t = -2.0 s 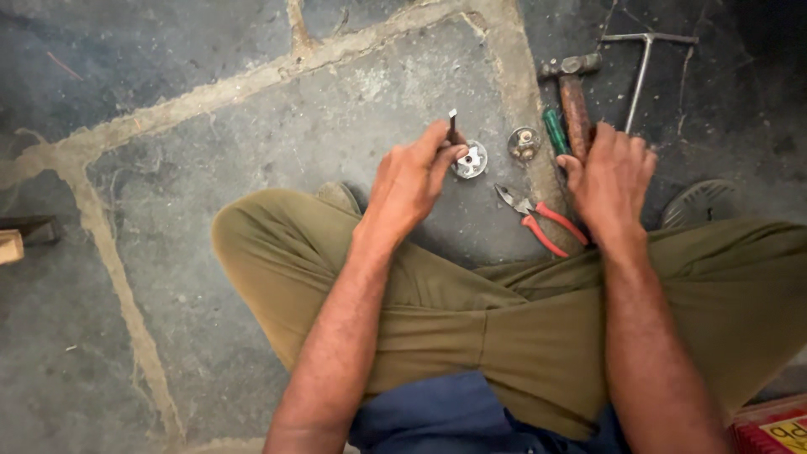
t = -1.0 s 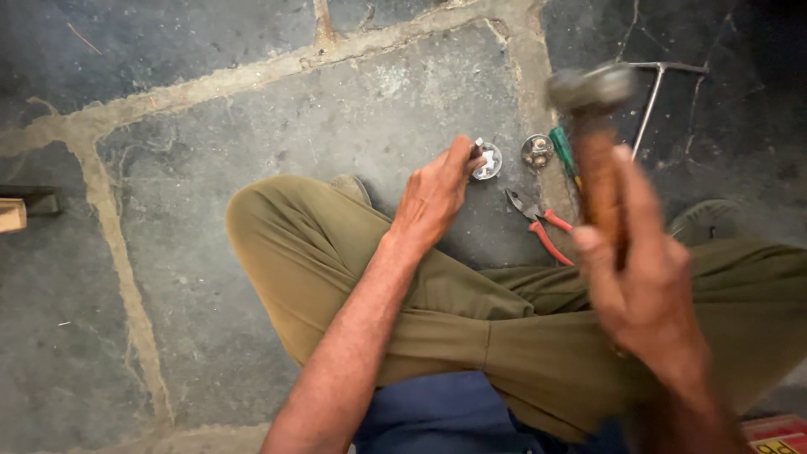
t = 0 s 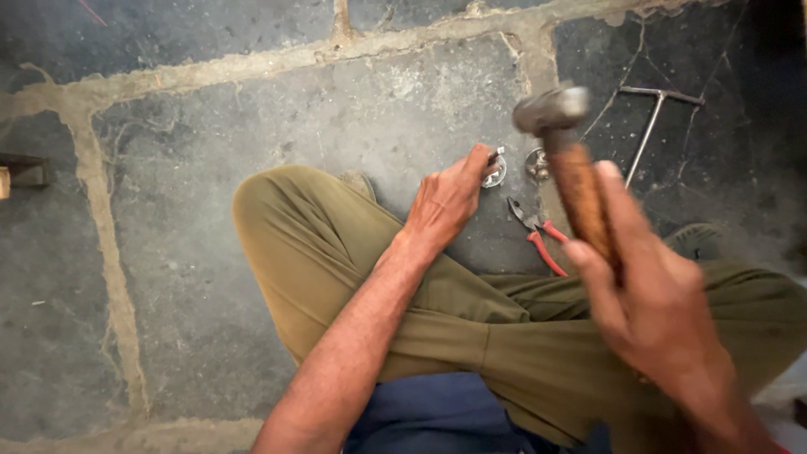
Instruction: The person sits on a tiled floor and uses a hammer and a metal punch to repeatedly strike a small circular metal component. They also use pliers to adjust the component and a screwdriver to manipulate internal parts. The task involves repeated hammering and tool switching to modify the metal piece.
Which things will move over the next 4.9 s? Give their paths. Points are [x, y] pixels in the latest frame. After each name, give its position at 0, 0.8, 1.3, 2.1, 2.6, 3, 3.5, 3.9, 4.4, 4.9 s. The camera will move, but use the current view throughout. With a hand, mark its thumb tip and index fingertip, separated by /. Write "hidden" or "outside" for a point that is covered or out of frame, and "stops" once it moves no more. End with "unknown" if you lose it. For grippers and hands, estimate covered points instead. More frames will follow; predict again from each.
ball-peen hammer with wooden handle: [586, 214] [623, 217] [623, 217] [605, 219] [592, 208] [632, 198] [639, 198] [600, 199] [782, 260] [643, 188]
thin dark metal punch: [493, 158] [475, 139] [500, 140] [508, 145] [511, 138] [509, 139] [497, 133] [503, 137] [506, 141] [496, 136]
left hand: [485, 170]/[484, 162] [489, 146]/[486, 136] [502, 149]/[510, 133] [503, 152]/[511, 143] [502, 151]/[508, 141] [499, 151]/[507, 141] [502, 143]/[507, 133] [500, 150]/[503, 142] [501, 156]/[504, 147] [503, 148]/[510, 146]
right hand: [572, 241]/[612, 163] [605, 247]/[649, 178] [607, 246]/[646, 182] [590, 250]/[631, 183] [581, 235]/[616, 166] [605, 229]/[662, 147] [625, 231]/[667, 158] [585, 232]/[624, 157] [698, 224]/[688, 198] [629, 216]/[666, 144]

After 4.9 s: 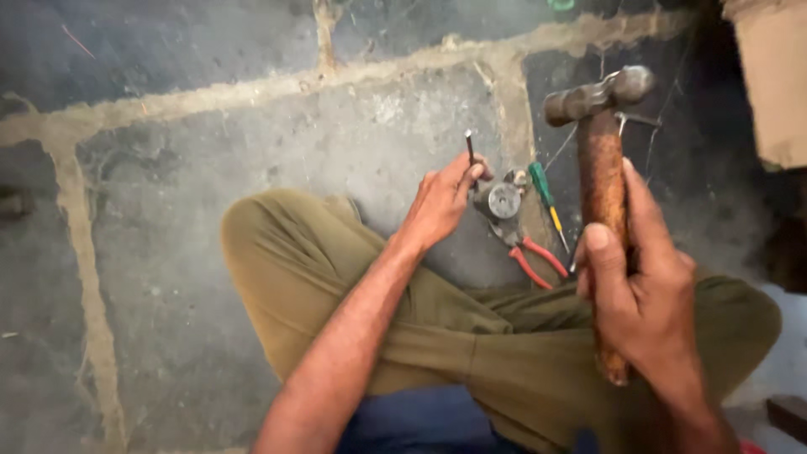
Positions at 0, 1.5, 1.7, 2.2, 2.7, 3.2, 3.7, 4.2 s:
ball-peen hammer with wooden handle: [605, 202] [521, 200] [512, 208] [522, 211] [539, 215] [546, 214] [551, 226] [566, 231]
thin dark metal punch: [472, 156] [469, 153] [462, 153] [466, 158] [464, 157] [485, 175] [490, 172] [494, 171]
left hand: [479, 168]/[485, 166] [474, 164]/[477, 163] [471, 162]/[478, 160] [473, 164]/[477, 156] [470, 162]/[477, 155] [480, 178]/[485, 165] [484, 181]/[489, 168] [490, 180]/[491, 172]
right hand: [594, 228]/[623, 162] [490, 211]/[521, 189] [483, 214]/[514, 196] [490, 212]/[515, 199] [505, 214]/[524, 203] [518, 216]/[536, 203] [536, 240]/[562, 179] [557, 246]/[584, 187]

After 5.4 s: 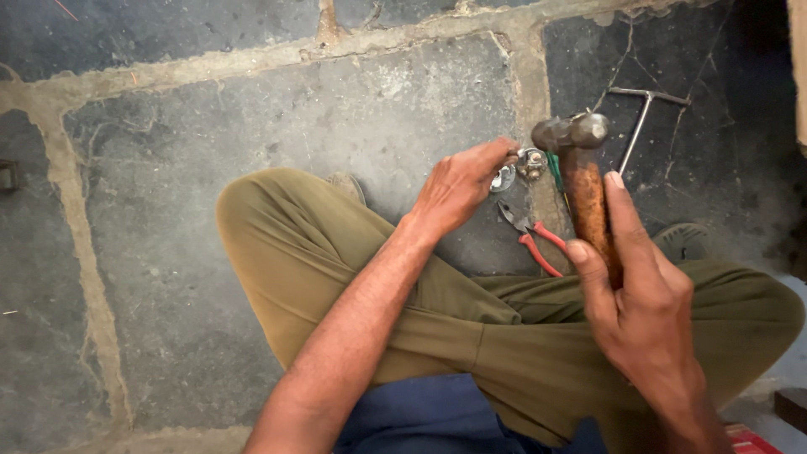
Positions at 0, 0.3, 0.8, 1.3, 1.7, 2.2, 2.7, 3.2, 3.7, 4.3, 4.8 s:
ball-peen hammer with wooden handle: [593, 224] [586, 224] [591, 220] [582, 221] [581, 217] [606, 220] [581, 236] [643, 240] [639, 242] [611, 251] [738, 283]
thin dark metal punch: [512, 158] [514, 158] [510, 149] [514, 158] [514, 158] [517, 152] [515, 145] [523, 156] [528, 170] [532, 178] [536, 178]
left hand: [505, 163]/[512, 150] [499, 164]/[513, 153] [503, 158]/[509, 146] [504, 164]/[514, 147] [502, 166]/[511, 153] [503, 163]/[514, 149] [495, 160]/[504, 148] [522, 171]/[518, 160] [521, 182]/[522, 170] stops
right hand: [573, 241]/[617, 175] [571, 244]/[608, 178] [578, 244]/[616, 178] [571, 244]/[604, 181] [573, 240]/[606, 176] [596, 235]/[643, 161] [571, 252]/[601, 191] [629, 253]/[671, 199] [623, 264]/[669, 204] [603, 277]/[640, 215] [667, 288]/[741, 231]

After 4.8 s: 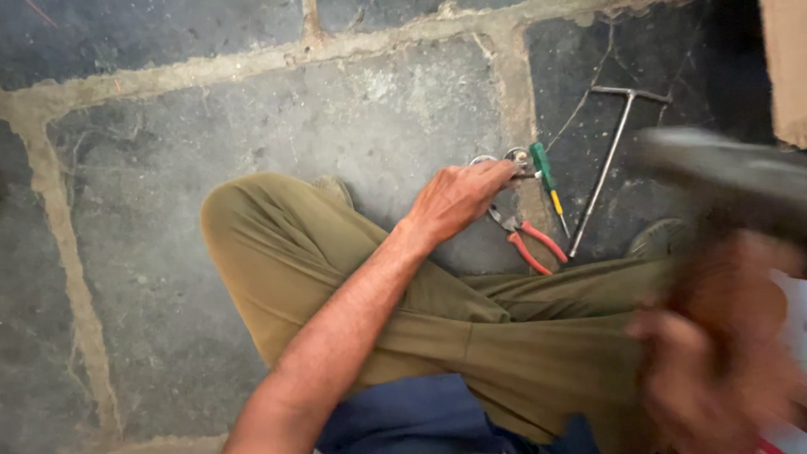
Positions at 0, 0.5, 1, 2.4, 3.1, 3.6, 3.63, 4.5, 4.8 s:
ball-peen hammer with wooden handle: [712, 277] [636, 249] [626, 263] [636, 274] [584, 268] [580, 271] [584, 271] [668, 278] [639, 280]
thin dark metal punch: [518, 177] [516, 171] [518, 175] [518, 182] [517, 182] [517, 184] [519, 185] [482, 142] [495, 160]
left hand: [501, 183]/[507, 175] [493, 182]/[513, 169] [498, 185]/[510, 175] [502, 188]/[513, 177] [498, 187]/[510, 180] [494, 192]/[508, 181] [494, 191]/[509, 180] [491, 157]/[492, 147] [500, 175]/[500, 164]
right hand: [643, 285]/[714, 226] [623, 279]/[673, 223] [613, 289]/[668, 228] [619, 293]/[669, 231] [574, 283]/[611, 232] [570, 289]/[609, 240] [579, 297]/[620, 250] [654, 297]/[689, 248] [629, 299]/[655, 253]

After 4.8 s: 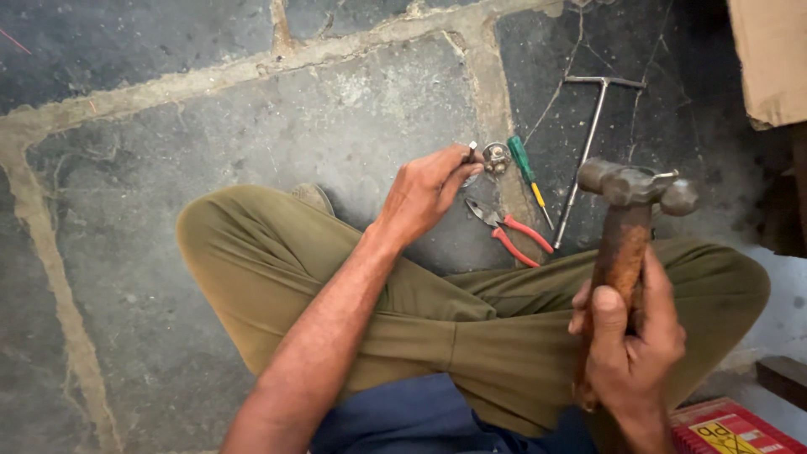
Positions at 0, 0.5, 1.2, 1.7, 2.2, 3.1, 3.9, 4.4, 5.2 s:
ball-peen hammer with wooden handle: [618, 267] [599, 269] [638, 271] [628, 290] [627, 317] [616, 337] [632, 224] [599, 236] [557, 238]
thin dark metal punch: [469, 155] [472, 162] [489, 179] [488, 178] [487, 180] [485, 184] [450, 151] [470, 167] [490, 169]
left hand: [475, 170]/[474, 159] [477, 176]/[469, 167] [468, 186]/[481, 177] [468, 186]/[478, 178] [466, 186]/[475, 179] [463, 188]/[476, 179] [465, 159]/[463, 149] [481, 175]/[476, 161] [490, 182]/[489, 171]
right hand: [608, 287]/[632, 238] [587, 293]/[613, 241] [611, 306]/[658, 257] [609, 324]/[659, 283] [578, 321]/[642, 271] [578, 328]/[633, 281] [626, 228]/[654, 181] [592, 249]/[614, 200] [548, 255]/[579, 191]

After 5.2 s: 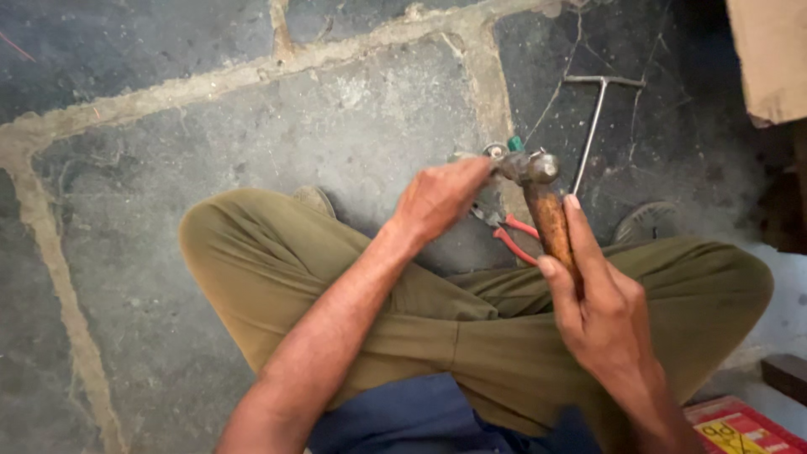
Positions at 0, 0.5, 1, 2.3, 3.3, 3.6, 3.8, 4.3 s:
ball-peen hammer with wooden handle: [555, 237] [629, 264] [588, 281] [631, 303] [561, 197] stops
thin dark metal punch: [489, 170] [481, 158] [494, 181] [475, 169] [438, 120] [433, 123] [437, 124] [445, 127]
left hand: [489, 183]/[487, 172] [485, 170]/[471, 166] [474, 184]/[483, 177] [466, 170]/[473, 160] [448, 138]/[451, 121] [443, 136]/[445, 122] [448, 136]/[450, 122] [453, 140]/[453, 129]
right hand: [546, 254]/[576, 191] [609, 280]/[665, 219] [562, 284]/[606, 240] [605, 304]/[640, 267] [566, 174]/[557, 180] [550, 179]/[550, 182] [549, 179]/[549, 182] [567, 170]/[557, 177]

